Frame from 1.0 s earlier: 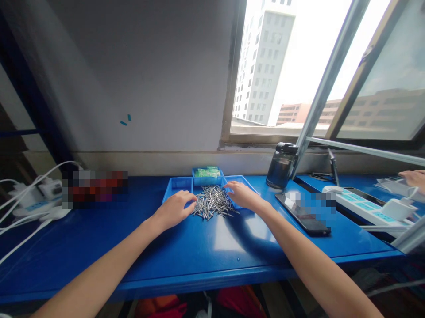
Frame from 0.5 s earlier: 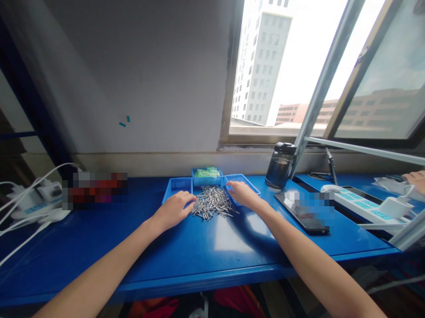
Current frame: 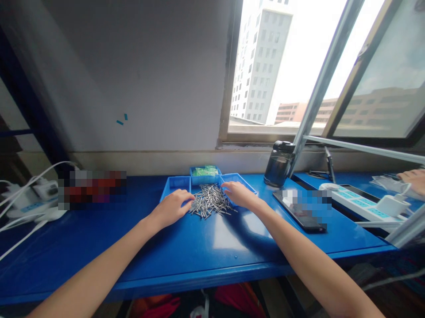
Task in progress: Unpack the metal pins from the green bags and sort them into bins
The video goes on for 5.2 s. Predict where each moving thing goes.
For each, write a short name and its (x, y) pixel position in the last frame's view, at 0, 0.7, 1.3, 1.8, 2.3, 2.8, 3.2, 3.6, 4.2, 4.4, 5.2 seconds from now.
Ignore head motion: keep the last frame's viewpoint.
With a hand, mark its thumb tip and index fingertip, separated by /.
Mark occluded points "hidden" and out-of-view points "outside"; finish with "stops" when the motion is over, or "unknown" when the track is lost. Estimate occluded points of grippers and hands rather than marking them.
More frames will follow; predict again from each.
left hand: (192, 202)/(196, 203) (192, 202)/(196, 203) (190, 203)/(195, 202) (194, 199)/(195, 198) (199, 220)/(197, 221) (200, 218)/(201, 213) (194, 214)/(190, 217) (192, 212)/(189, 215) (198, 214)/(196, 216) (199, 215)/(197, 217) (202, 217)/(200, 220)
right hand: (225, 191)/(221, 188) (228, 188)/(225, 182) (227, 188)/(223, 184) (224, 184)/(221, 179) (223, 216)/(223, 217) (213, 204)/(213, 207) (214, 211)/(208, 211) (209, 214)/(208, 215) (210, 204)/(209, 206) (209, 210)/(207, 208) (236, 214)/(240, 218)

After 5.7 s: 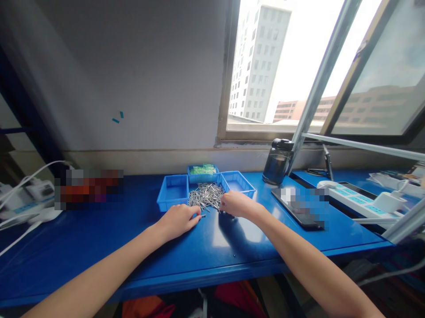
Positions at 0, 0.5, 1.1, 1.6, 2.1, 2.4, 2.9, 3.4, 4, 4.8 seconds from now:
right hand: (223, 208)/(226, 211) (210, 206)/(216, 205) (210, 204)/(216, 206) (216, 213)/(215, 210) (213, 215)/(208, 212) (213, 212)/(207, 205) (214, 212)/(210, 209) (211, 218)/(210, 215) (210, 218)/(210, 219) (208, 217)/(209, 219)

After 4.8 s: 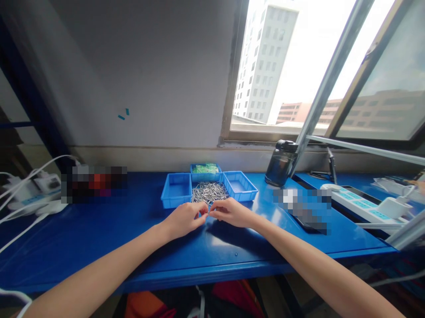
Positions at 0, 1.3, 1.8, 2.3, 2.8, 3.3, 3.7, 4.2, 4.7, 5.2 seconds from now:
small silver metal pin: (208, 214) (209, 208) (209, 211) (212, 214) (212, 214) (208, 210) (208, 205) (209, 209) (184, 187) (174, 189)
left hand: (207, 216)/(208, 217) (204, 214)/(205, 215) (207, 213)/(209, 212) (209, 219)/(214, 215) (208, 217)/(209, 213) (204, 213)/(205, 215) (205, 210)/(206, 211) (207, 215)/(210, 209) (185, 189)/(185, 184) (195, 211)/(192, 211)
right hand: (211, 216)/(211, 217) (211, 211)/(211, 212) (211, 215)/(211, 216) (213, 216)/(213, 217) (215, 215)/(213, 215) (213, 213)/(212, 214) (213, 209)/(212, 210) (211, 211)/(210, 215) (215, 207)/(213, 205) (214, 210)/(211, 207)

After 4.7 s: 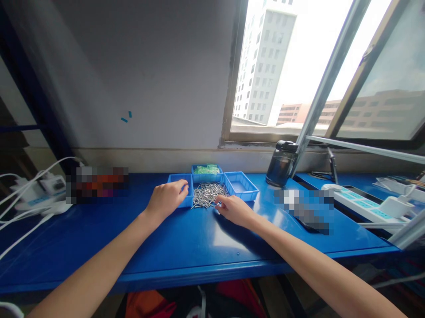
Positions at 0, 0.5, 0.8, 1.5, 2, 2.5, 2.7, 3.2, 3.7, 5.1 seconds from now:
small silver metal pin: (186, 186) (176, 189) (176, 189) hidden hidden hidden hidden hidden hidden hidden
small silver metal pin: hidden hidden hidden (198, 210) (208, 207) (211, 208) (211, 211) (209, 212) (210, 206) (213, 212)
left hand: (187, 189)/(187, 184) (197, 211)/(194, 211) (194, 208)/(190, 211) (194, 213)/(194, 215) (206, 208)/(206, 211) (211, 209)/(209, 212) (212, 211)/(210, 217) (209, 212)/(207, 218) (209, 210)/(208, 211) (211, 216)/(214, 212)
right hand: (217, 207)/(215, 205) (215, 210)/(213, 207) (217, 211)/(214, 210) (217, 213)/(214, 213) (212, 211)/(211, 211) (214, 212)/(218, 217) (215, 213)/(217, 218) (214, 215)/(213, 216) (214, 211)/(215, 214) (212, 214)/(215, 218)

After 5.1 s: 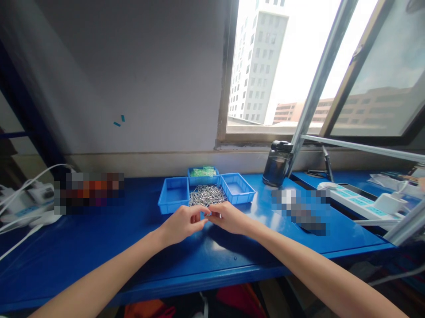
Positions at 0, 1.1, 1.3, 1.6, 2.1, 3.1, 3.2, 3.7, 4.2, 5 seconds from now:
small silver metal pin: (209, 216) (208, 214) (204, 208) (205, 214) (203, 212) (181, 195) hidden hidden hidden hidden
small silver metal pin: hidden hidden hidden hidden hidden (194, 211) (194, 211) (195, 211) (199, 213) (206, 214)
left hand: (206, 221)/(210, 217) (206, 216)/(208, 213) (204, 211)/(205, 208) (203, 216)/(205, 215) (200, 217)/(201, 217) (182, 197)/(182, 196) (175, 193)/(176, 192) (194, 213)/(192, 214) (196, 216)/(195, 217) (203, 218)/(204, 218)
right hand: (208, 218)/(210, 222) (208, 215)/(208, 218) (208, 213)/(206, 216) (207, 217)/(207, 221) (207, 213)/(206, 214) (213, 211)/(210, 208) (214, 212)/(211, 208) (214, 213)/(212, 210) (211, 216)/(208, 214) (207, 218)/(208, 223)

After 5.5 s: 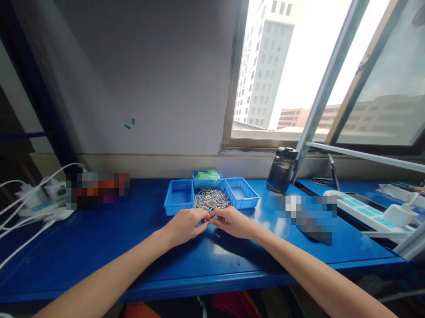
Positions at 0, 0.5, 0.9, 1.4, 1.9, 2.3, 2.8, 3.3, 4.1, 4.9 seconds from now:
small silver metal pin: (210, 219) (209, 216) (209, 214) (212, 217) (209, 217) (212, 218) (211, 216) (210, 217) (213, 222) (189, 198)
left hand: (206, 223)/(208, 225) (206, 219)/(204, 222) (206, 216)/(206, 219) (206, 220)/(210, 220) (207, 220)/(208, 218) (208, 220)/(209, 220) (207, 218)/(209, 219) (207, 220)/(206, 220) (210, 225)/(210, 225) (188, 200)/(185, 202)
right hand: (213, 222)/(210, 223) (214, 217)/(213, 218) (213, 218)/(212, 220) (211, 221)/(211, 224) (213, 219)/(212, 222) (214, 221)/(214, 225) (214, 221)/(214, 224) (217, 221)/(213, 224) (214, 224)/(214, 228) (221, 209)/(218, 211)

